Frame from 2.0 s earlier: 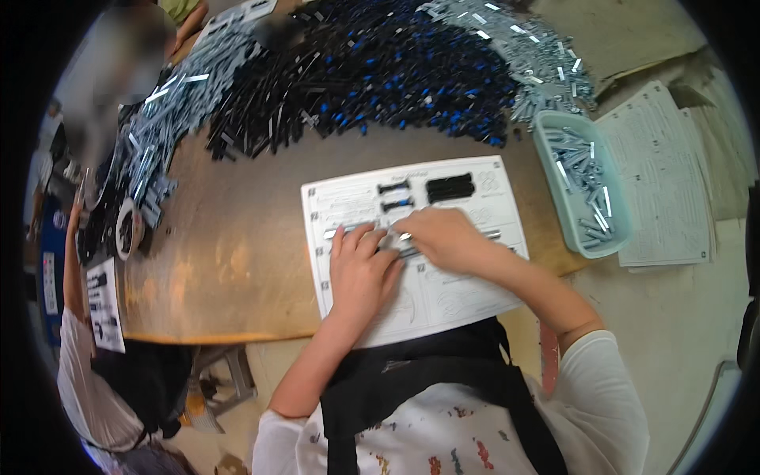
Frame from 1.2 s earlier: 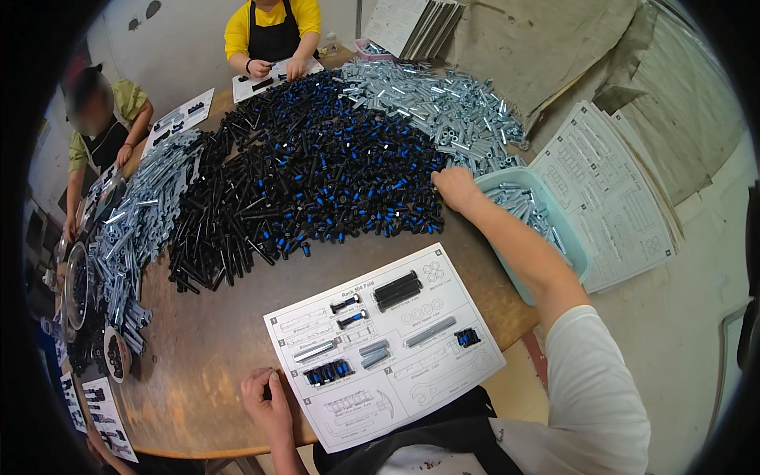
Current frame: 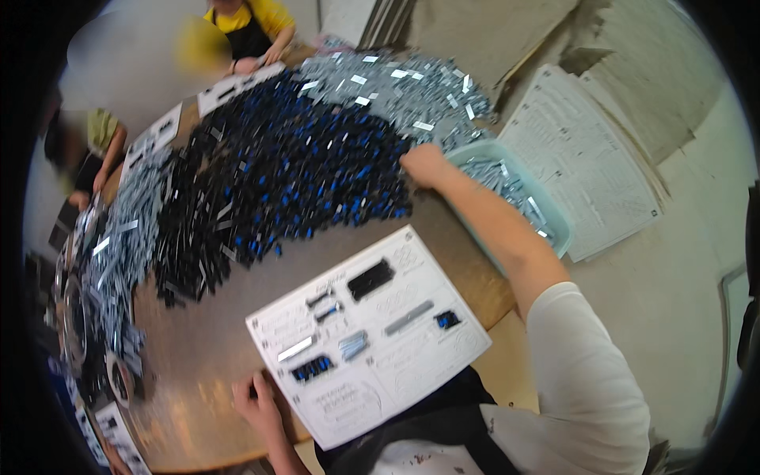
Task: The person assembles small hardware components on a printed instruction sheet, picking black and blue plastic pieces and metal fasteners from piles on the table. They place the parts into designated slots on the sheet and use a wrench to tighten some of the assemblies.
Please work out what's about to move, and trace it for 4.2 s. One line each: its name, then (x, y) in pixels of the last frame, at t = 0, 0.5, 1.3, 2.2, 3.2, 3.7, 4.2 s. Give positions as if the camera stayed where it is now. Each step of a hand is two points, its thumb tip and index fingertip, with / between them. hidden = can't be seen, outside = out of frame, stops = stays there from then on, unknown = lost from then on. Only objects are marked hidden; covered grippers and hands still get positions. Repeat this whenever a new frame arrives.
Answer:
stacked pair of flat silver wrenches: hidden hidden hidden hidden (171, 327) (201, 332) (358, 391)
left hand: (256, 377)/(258, 378) (326, 370)/(321, 360) (356, 357)/(350, 349) (158, 205)/(151, 221) (171, 357)/(169, 356) (216, 367)/(210, 347) (341, 386)/(364, 378)
right hand: (412, 168)/(412, 167) (405, 350)/(402, 345) (408, 339)/(397, 329) (388, 357)/(383, 351) (343, 387)/(335, 386) (283, 376)/(270, 364) (382, 380)/(362, 374)

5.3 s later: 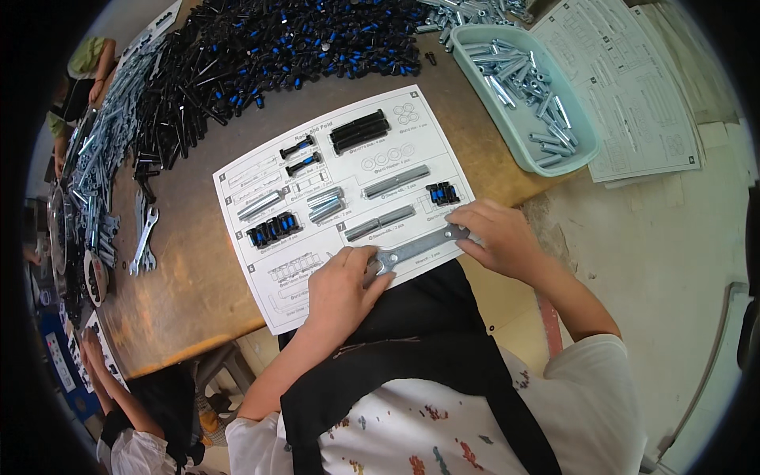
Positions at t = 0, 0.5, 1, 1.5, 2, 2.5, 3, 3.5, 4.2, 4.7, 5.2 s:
printed instruction sheet with hardware: (342, 204) (342, 204) (342, 204) (348, 204) (356, 199) (256, 282) (191, 333) (165, 337) hidden hidden hidden
stack of printed instruction sheets: (617, 95) (617, 95) (617, 95) (617, 95) (617, 95) (617, 95) (617, 95) (617, 95) (617, 95) (612, 79) (614, 78)
stacked pair of flat silver wrenches: (418, 246) (419, 244) (165, 385) stops
left hand: (388, 277)/(373, 253) (377, 279)/(358, 256) (435, 214)/(426, 183) (403, 245)/(393, 214) (313, 339)/(318, 324) (254, 392)/(246, 378) (184, 414)/(179, 401) (156, 403)/(154, 392) (278, 226)/(282, 215) (306, 250)/(307, 238) (306, 276)/(305, 262)
right hand: (461, 243)/(454, 221) (461, 174)/(457, 154) (458, 208)/(446, 186) (436, 106)/(422, 82) (427, 89)/(421, 81) (297, 149)/(291, 140) (191, 244)/(192, 234) (156, 271)/(155, 260) (672, 114)/(691, 110) (660, 118)/(676, 115) (657, 107)/(675, 104)

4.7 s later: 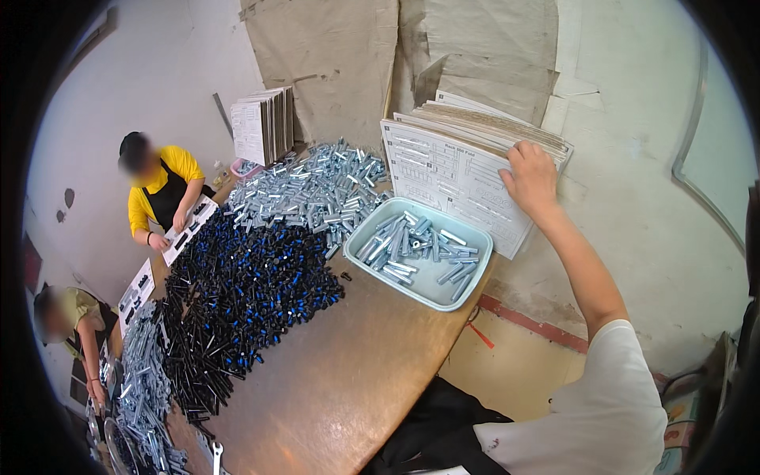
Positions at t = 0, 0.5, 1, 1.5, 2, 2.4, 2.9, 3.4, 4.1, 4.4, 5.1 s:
stack of printed instruction sheets: (457, 184) (456, 184) (471, 172) (318, 221) (332, 382) (334, 374) (356, 393) (350, 399) stops
long black bolts: hidden hidden hidden hidden hidden hidden hidden hidden (201, 424) (269, 392) (319, 349)
long black bolts: hidden hidden hidden hidden hidden hidden hidden hidden (217, 381) (268, 346) (322, 321)
left hand: (335, 439)/(333, 432) (344, 454)/(340, 446) (354, 467)/(350, 459) (291, 437)/(227, 411) (277, 438)/(249, 424) (285, 439)/(282, 432) (223, 438)/(220, 439) (196, 417)/(192, 417) (206, 432)/(201, 430) (271, 402)/(267, 396) (319, 356)/(311, 350)
right hand: (504, 175)/(510, 158) (493, 174)/(502, 153) (501, 145)/(507, 128) (428, 166)/(416, 129) (412, 337)/(425, 242) (391, 325)/(387, 303) (356, 332)/(348, 308) (227, 386)/(219, 386) (231, 385)/(229, 381) (277, 349)/(275, 343) (333, 322)/(329, 321)

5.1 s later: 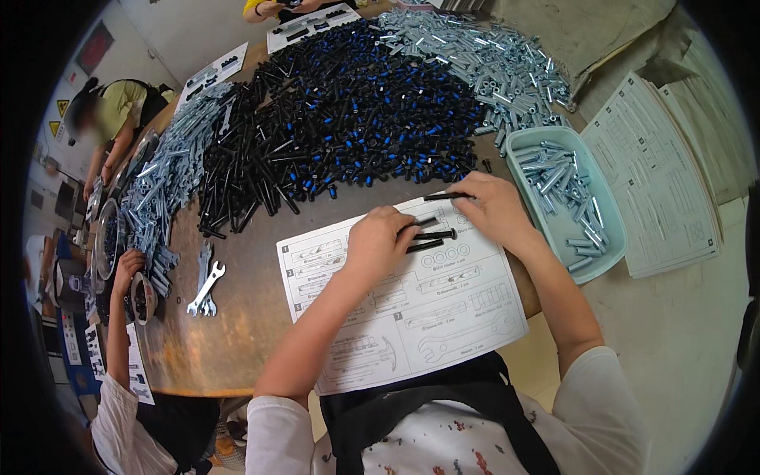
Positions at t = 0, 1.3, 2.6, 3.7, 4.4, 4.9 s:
long black bolts: (448, 196) (421, 219) hidden (418, 222) stops
short black and blue bolt: hidden hidden hidden (472, 285) (485, 295) (485, 295)
short black and blue bolt: hidden hidden hidden (488, 278) (489, 294) (490, 294)
left hand: (412, 229)/(406, 217) (414, 243)/(403, 223) (461, 220)/(464, 211) (474, 311)/(473, 269) (487, 310)/(485, 264) (463, 246)/(462, 219)
right hand: (456, 204)/(450, 199) (449, 229)/(439, 190) (504, 217)/(499, 216) (490, 275)/(492, 269) (501, 306)/(498, 286) (510, 241)/(503, 216)

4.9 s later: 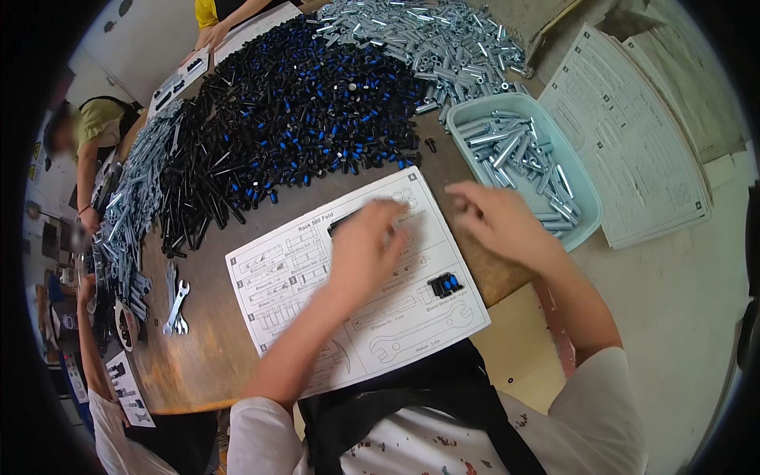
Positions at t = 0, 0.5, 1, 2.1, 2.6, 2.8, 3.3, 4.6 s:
left hand: (406, 237)/(402, 209) (374, 166)/(368, 158) (290, 254)/(286, 242) (391, 156)/(397, 151) (299, 268)/(293, 257) (297, 267)/(289, 261) (298, 210)/(290, 202) (312, 270)/(304, 259)
right hand: (459, 226)/(449, 199) (418, 157)/(420, 153) (326, 229)/(328, 225) (426, 160)/(426, 158) (338, 248)/(336, 241) (358, 204)/(360, 184) (370, 175)/(386, 154) (328, 265)/(327, 250)

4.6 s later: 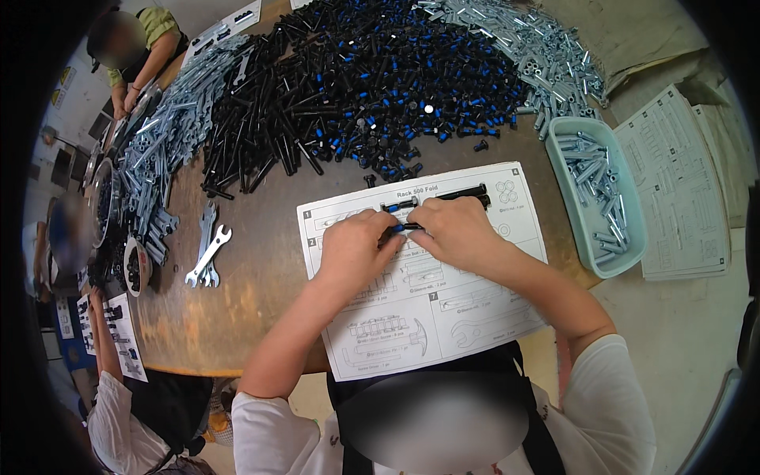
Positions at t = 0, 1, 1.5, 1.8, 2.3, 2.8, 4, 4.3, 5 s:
short black and blue bolt: hidden (361, 212) (374, 293) (380, 284) stops
short black and blue bolt: hidden (414, 168) (382, 275) (387, 284) stops
short black and blue bolt: hidden hidden hidden hidden (361, 244) (370, 281) stops
short black and blue bolt: hidden hidden hidden hidden (400, 193) (376, 283) stops
left hand: (398, 240)/(390, 226) (360, 223)/(353, 214) (396, 298)/(371, 293) (373, 185)/(369, 174) (361, 251)/(353, 242) (367, 284)/(356, 280) (352, 277)/(341, 275) (363, 169)/(356, 165) (336, 277)/(337, 274)
right hand: (416, 238)/(416, 222) (425, 180)/(418, 170) (385, 270)/(388, 264) (426, 154)/(423, 145) (410, 194)/(409, 186) (379, 247)/(377, 243) (363, 252)/(360, 247) (405, 156)/(406, 150) (347, 245)/(346, 242)

